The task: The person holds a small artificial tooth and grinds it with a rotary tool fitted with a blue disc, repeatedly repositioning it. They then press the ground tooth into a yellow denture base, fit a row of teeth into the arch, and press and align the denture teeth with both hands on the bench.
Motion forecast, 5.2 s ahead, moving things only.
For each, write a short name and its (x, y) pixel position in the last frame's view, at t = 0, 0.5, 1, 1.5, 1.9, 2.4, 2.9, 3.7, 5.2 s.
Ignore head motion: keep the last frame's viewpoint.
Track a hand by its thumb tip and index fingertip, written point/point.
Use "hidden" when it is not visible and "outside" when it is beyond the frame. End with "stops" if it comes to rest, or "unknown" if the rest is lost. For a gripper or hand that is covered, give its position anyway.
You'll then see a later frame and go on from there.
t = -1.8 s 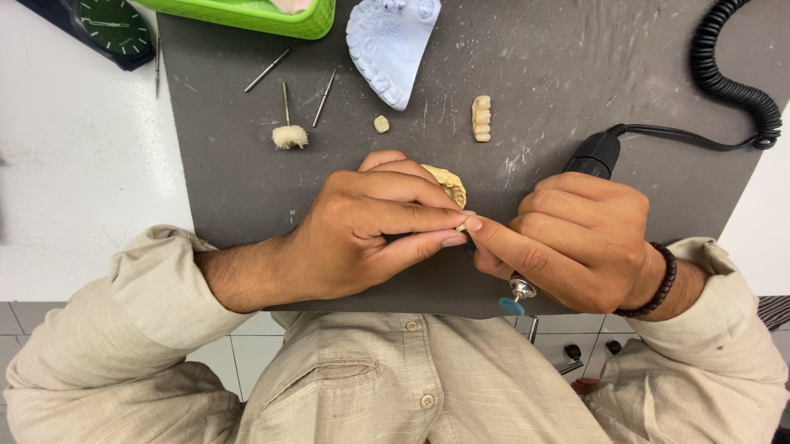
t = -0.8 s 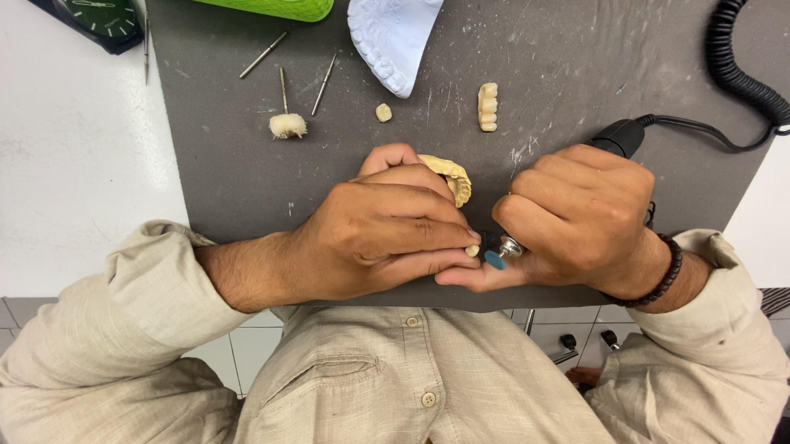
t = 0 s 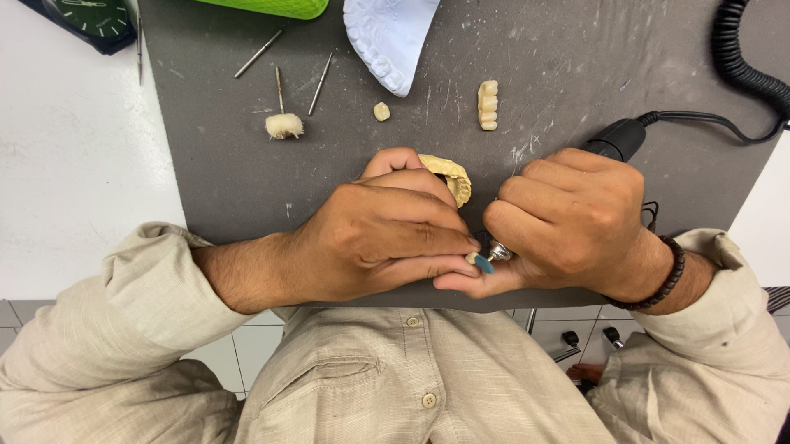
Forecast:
small artificial tooth: (472, 258) (467, 219) (467, 220) (467, 227) (468, 232) (469, 238) (471, 249) (471, 239) (462, 225)
black rotary tool with blue disc: (563, 189) (575, 199) (573, 204) (567, 214) (568, 209) (589, 193) (566, 188) (582, 182) (573, 203)
left hand: (460, 282)/(468, 253) (458, 226)/(469, 209) (453, 239)/(463, 216) (455, 247)/(470, 216) (459, 248)/(467, 227) (457, 258)/(464, 237) (459, 265)/(467, 246) (457, 258)/(470, 240) (457, 246)/(470, 220)
right hand: (436, 279)/(529, 233) (472, 210)/(482, 195) (477, 221)/(480, 203) (473, 255)/(473, 226) (496, 243)/(467, 217) (462, 270)/(531, 208) (441, 270)/(538, 233) (452, 257)/(538, 208) (492, 233)/(472, 210)

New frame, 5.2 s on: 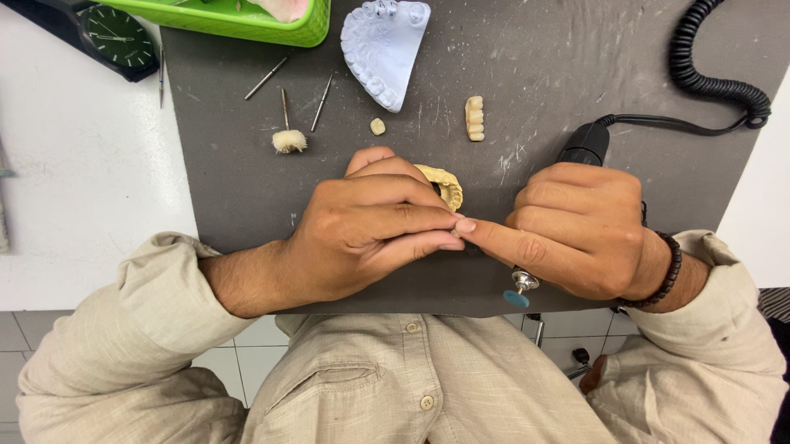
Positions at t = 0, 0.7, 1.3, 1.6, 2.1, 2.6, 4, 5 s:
small artificial tooth: (456, 232) (457, 237) (459, 256) (444, 248) (446, 236) (452, 249) (455, 255) (453, 258)
black rotary tool with blue disc: (559, 207) (566, 205) (543, 194) (536, 190) (546, 183) (541, 190) (548, 196) (549, 199)
left hand: (453, 252)/(463, 226) (452, 261)/(460, 233) (445, 276)/(455, 248) (443, 264)/(443, 242) (444, 254)/(447, 229) (443, 259)/(451, 238) (443, 268)/(452, 244) (443, 269)/(449, 247)
right hand: (485, 239)/(464, 216) (471, 235)/(480, 220) (427, 267)/(509, 235) (426, 279)/(507, 228) (479, 217)/(474, 202) (429, 270)/(511, 234) (431, 273)/(516, 239) (436, 277)/(519, 243)

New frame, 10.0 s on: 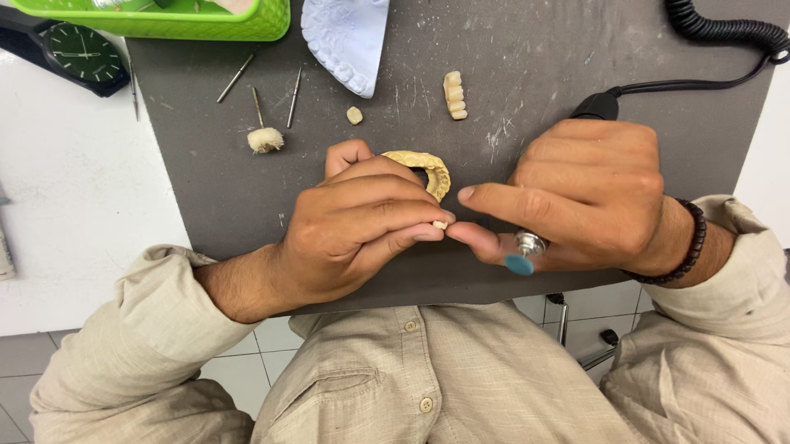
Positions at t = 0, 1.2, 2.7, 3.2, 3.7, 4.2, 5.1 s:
small artificial tooth: (439, 224) (441, 219) (457, 245) stops
black rotary tool with blue disc: (565, 176) (543, 196) (549, 177) stops
left hand: (438, 240)/(442, 219) (442, 245)/(443, 207) (441, 257)/(452, 235) stops
right hand: (454, 223)/(472, 194) (455, 239)/(456, 212) (432, 264)/(516, 220) stops

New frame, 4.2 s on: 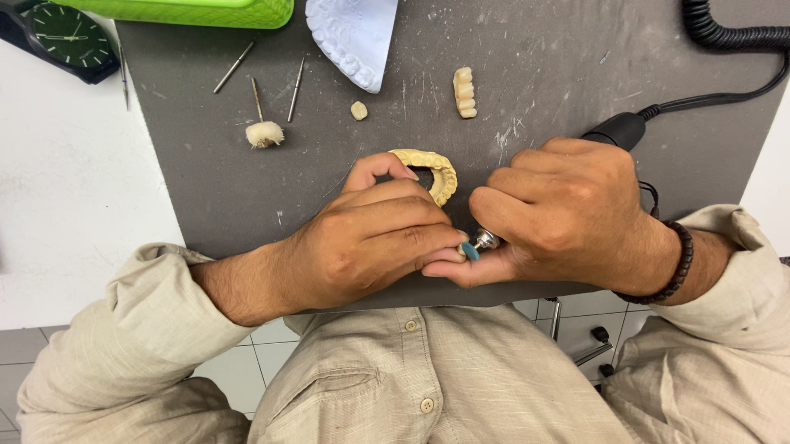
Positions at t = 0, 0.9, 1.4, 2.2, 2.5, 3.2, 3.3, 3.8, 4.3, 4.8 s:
small artificial tooth: (460, 249) (461, 248) (462, 244) (462, 246) (462, 247) (450, 210) (453, 210) (452, 211) (449, 205) (453, 218)
black rotary tool with blue disc: (555, 183) (559, 181) (559, 179) (559, 180) (563, 179) (578, 172) (578, 179) (562, 190) (564, 187) (558, 193)
left hand: (440, 259)/(455, 240) (439, 258)/(454, 237) (443, 250)/(455, 235) (443, 255)/(453, 238) (443, 254)/(453, 238) (443, 226)/(454, 200) (446, 227)/(457, 201) (447, 232)/(450, 198) (446, 219)/(440, 199) (448, 236)/(445, 214)
right hand: (432, 267)/(518, 223) (435, 265)/(523, 226) (435, 263)/(519, 219) (436, 262)/(525, 223) (437, 266)/(531, 223) (465, 207)/(494, 184) (463, 204)/(484, 189) (464, 217)/(457, 198) (474, 201)/(470, 192) (468, 211)/(464, 204)

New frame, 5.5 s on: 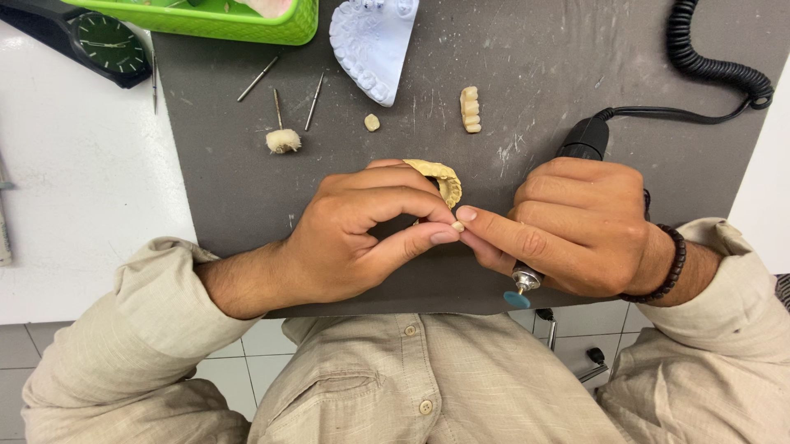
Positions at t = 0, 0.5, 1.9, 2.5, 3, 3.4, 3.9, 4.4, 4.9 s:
small artificial tooth: (458, 226) (456, 225) (464, 252) stops
black rotary tool with blue disc: (559, 205) (559, 205) (549, 190) (551, 191) stops
left hand: (450, 236)/(451, 222) (446, 240)/(449, 220) (450, 264)/(463, 244) (452, 268)/(466, 246) (451, 268)/(465, 248) (450, 264)/(467, 244) (452, 266)/(464, 245) (450, 273)/(461, 251) (449, 272)/(461, 251)
right hand: (467, 231)/(462, 212) (469, 231)/(469, 213) (435, 269)/(517, 231) (437, 269)/(516, 232) (436, 266)/(524, 232) (437, 263)/(519, 233) (440, 266)/(522, 231) (436, 268)/(525, 236) (432, 265)/(521, 237)

